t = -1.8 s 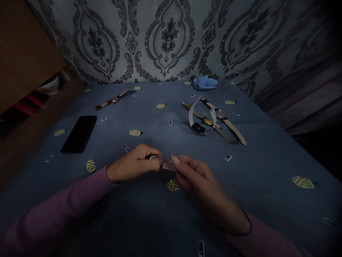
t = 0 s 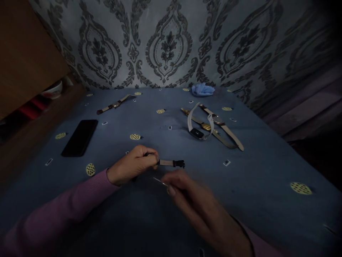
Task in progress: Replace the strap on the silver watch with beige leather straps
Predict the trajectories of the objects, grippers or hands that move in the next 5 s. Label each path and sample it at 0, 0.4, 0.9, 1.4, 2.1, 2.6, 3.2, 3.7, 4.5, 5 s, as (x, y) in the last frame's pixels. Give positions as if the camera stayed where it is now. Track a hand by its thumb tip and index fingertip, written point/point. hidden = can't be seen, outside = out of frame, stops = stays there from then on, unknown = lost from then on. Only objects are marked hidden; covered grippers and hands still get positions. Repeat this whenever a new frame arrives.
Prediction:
silver watch with black and beige strap: (158, 161) (157, 161) (160, 165) (162, 169) stops
thin metal spring bar tool: (163, 183) (162, 186) (170, 175) stops
left hand: (159, 160)/(154, 169) (158, 159)/(153, 168) (162, 163)/(157, 173) (163, 167)/(157, 177) stops
right hand: (171, 188)/(162, 188) (166, 184)/(159, 184) (176, 173)/(178, 184) (173, 176)/(171, 186) (173, 175)/(170, 181) (173, 174)/(172, 183) (174, 175)/(176, 191) (173, 174)/(172, 188) (174, 175)/(174, 188) (174, 175)/(170, 185)

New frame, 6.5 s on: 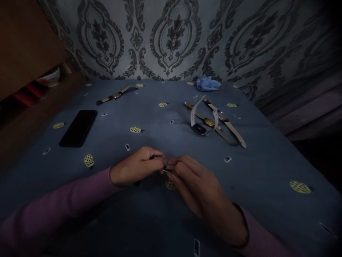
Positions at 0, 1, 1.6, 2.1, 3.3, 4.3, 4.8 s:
silver watch with black and beige strap: (165, 166) (166, 166) (165, 169) (163, 170) (162, 170) (164, 178) (160, 174)
thin metal spring bar tool: (168, 171) (171, 159) hidden hidden hidden hidden hidden
left hand: (167, 163)/(159, 171) (168, 163)/(161, 175) (168, 161)/(163, 175) (166, 162)/(161, 168) (172, 167)/(157, 178) (169, 168)/(154, 180) (170, 174)/(153, 181)
right hand: (173, 171)/(171, 184) (171, 164)/(172, 171) (167, 167)/(173, 180) (169, 168)/(178, 179) (168, 172)/(177, 183) (167, 177)/(178, 189) (165, 176)/(176, 189)

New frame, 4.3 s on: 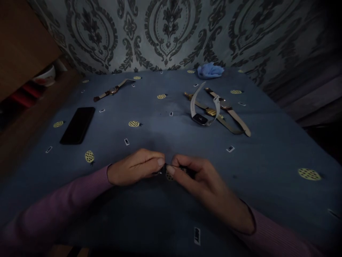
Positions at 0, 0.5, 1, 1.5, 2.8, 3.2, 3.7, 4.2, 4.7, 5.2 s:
silver watch with black and beige strap: (161, 170) (158, 166) (158, 165) (159, 164) (154, 161) (149, 156) (144, 154) (141, 154) (152, 142) (148, 160)
thin metal spring bar tool: hidden hidden hidden hidden (185, 143) (204, 136) (168, 166) (161, 162) (186, 154) (190, 171)
left hand: (166, 160)/(152, 173) (168, 166)/(151, 173) (166, 165)/(152, 175) (168, 165)/(153, 173) (163, 152)/(149, 163) (159, 147)/(142, 157) (153, 144)/(141, 157) (151, 144)/(139, 158) (155, 142)/(139, 154) (160, 145)/(139, 166)
right hand: (164, 169)/(176, 180) (163, 168)/(175, 180) (163, 165)/(176, 179) (162, 163)/(176, 178) (183, 141)/(177, 151) (197, 145)/(202, 126) (189, 167)/(182, 177) (180, 166)/(169, 169) (209, 157)/(196, 160) (223, 171)/(207, 181)

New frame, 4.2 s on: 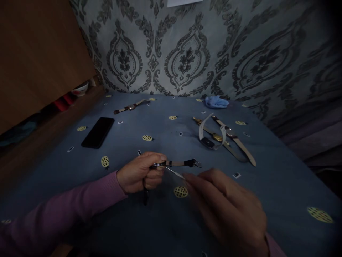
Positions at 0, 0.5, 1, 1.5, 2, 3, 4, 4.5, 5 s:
silver watch with black and beige strap: (158, 166) (173, 156) (174, 168) (175, 168) (171, 163) (166, 163) (163, 166) (163, 169) (162, 172)
thin metal spring bar tool: (177, 174) (206, 167) (208, 180) (206, 178) (197, 171) (194, 172) (190, 171) (188, 174) (187, 176)
left hand: (167, 158)/(156, 168) (174, 156)/(162, 164) (181, 159)/(166, 172) (181, 158)/(170, 172) (177, 156)/(165, 168) (171, 156)/(157, 168) (169, 158)/(156, 170) (169, 161)/(158, 172) (169, 162)/(158, 173)
right hand: (196, 179)/(183, 182) (222, 171)/(213, 172) (233, 183)/(220, 190) (235, 179)/(225, 183) (224, 173)/(210, 172) (230, 179)/(205, 182) (213, 171)/(201, 184) (200, 173)/(200, 190) (193, 179)/(175, 162)

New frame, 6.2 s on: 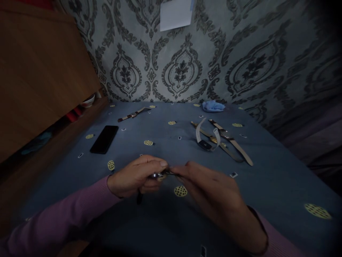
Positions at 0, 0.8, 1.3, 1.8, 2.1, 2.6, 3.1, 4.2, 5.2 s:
silver watch with black and beige strap: (159, 174) (152, 174) (149, 171) (156, 179) (154, 180) (154, 181) (155, 180) (151, 172) (152, 176)
thin metal spring bar tool: (174, 173) (177, 168) (178, 166) (170, 177) (170, 174) (169, 174) (169, 173) (184, 160) (174, 164)
left hand: (169, 164)/(154, 178) (160, 169)/(149, 175) (156, 166)/(143, 170) (163, 172)/(157, 183) (163, 170)/(159, 187) (163, 173)/(160, 189) (163, 173)/(161, 187) (157, 167)/(145, 174) (158, 169)/(146, 178)
right hand: (183, 176)/(169, 169) (180, 180)/(165, 156) (179, 167)/(170, 163) (159, 177)/(163, 188) (161, 176)/(166, 191) (160, 176)/(167, 190) (159, 174)/(166, 188) (182, 164)/(179, 167) (176, 166)/(172, 171)

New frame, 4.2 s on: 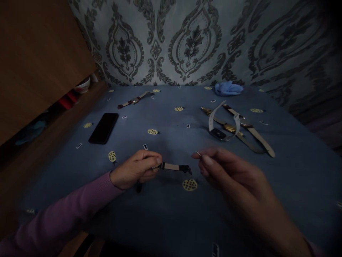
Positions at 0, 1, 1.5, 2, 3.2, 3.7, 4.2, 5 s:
silver watch with black and beige strap: (157, 166) (159, 170) (158, 170) (158, 172) (159, 173) (159, 175) (158, 178) (159, 179)
thin metal spring bar tool: (199, 153) (186, 158) (166, 178) (165, 176) (165, 176) (166, 178) (167, 179) (167, 181)
left hand: (164, 160)/(150, 169) (166, 163)/(151, 173) (165, 162)/(153, 173) (165, 163)/(153, 173) (167, 164)/(154, 175) (168, 166)/(154, 176) (168, 169)/(157, 180) (168, 170)/(156, 181)
right hand: (198, 158)/(192, 162) (190, 162)/(184, 167) (175, 175)/(173, 185) (172, 177)/(168, 181) (172, 176)/(167, 184) (174, 179)/(167, 185) (175, 181)/(167, 187) (174, 185)/(168, 197)

